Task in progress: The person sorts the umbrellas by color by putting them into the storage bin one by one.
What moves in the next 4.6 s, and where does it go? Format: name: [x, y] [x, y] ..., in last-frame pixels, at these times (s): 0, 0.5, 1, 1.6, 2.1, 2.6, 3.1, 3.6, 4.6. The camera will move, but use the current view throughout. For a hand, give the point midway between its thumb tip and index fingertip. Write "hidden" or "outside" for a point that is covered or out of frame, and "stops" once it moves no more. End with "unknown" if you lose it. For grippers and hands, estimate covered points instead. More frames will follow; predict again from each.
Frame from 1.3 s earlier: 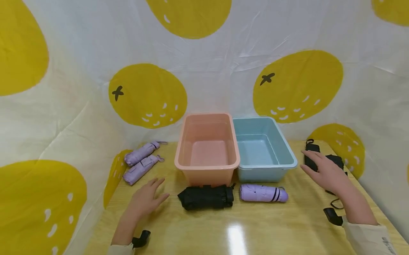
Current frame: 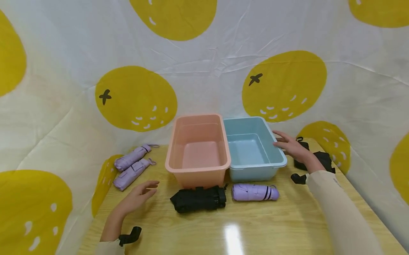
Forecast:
folded purple umbrella: [131, 174] [131, 174] [131, 174] [135, 171] [138, 172] [137, 172] [136, 159] [146, 136] [189, 123]
left hand: [156, 188] [146, 181] [136, 171] [135, 170] [138, 170] [138, 171] [136, 156] [147, 134] [194, 120]

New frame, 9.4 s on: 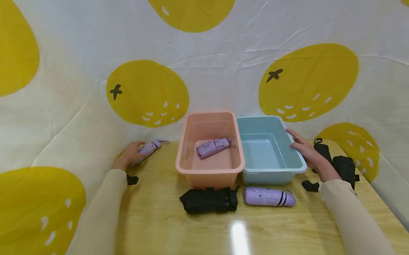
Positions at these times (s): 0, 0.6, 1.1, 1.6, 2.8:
folded purple umbrella with black stripes: [144, 152] [146, 151] [147, 155] [149, 154] [178, 120]
left hand: [143, 148] [146, 152] [149, 153] [149, 154] [178, 121]

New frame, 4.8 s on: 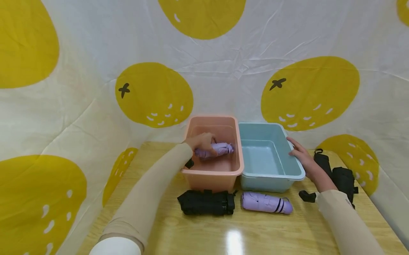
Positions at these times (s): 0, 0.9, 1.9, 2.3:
folded purple umbrella with black stripes: [213, 150] [213, 163] stops
left hand: [216, 150] [220, 156] [218, 139] [203, 135]

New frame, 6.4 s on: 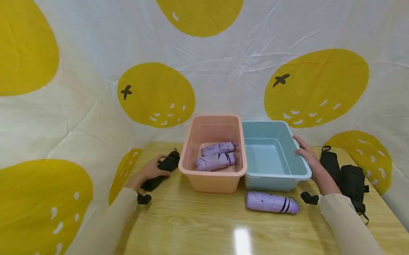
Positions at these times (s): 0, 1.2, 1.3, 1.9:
folded black umbrella: [160, 172] [164, 138] [170, 134] [223, 120]
left hand: [167, 165] [168, 132] [175, 129] [232, 119]

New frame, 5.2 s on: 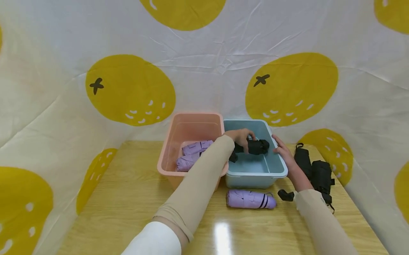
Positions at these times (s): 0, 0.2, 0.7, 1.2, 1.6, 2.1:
folded black umbrella: [246, 147] [245, 150] [244, 152] [243, 155] stops
left hand: [253, 147] [252, 150] [251, 152] [252, 147] [253, 135] [232, 122]

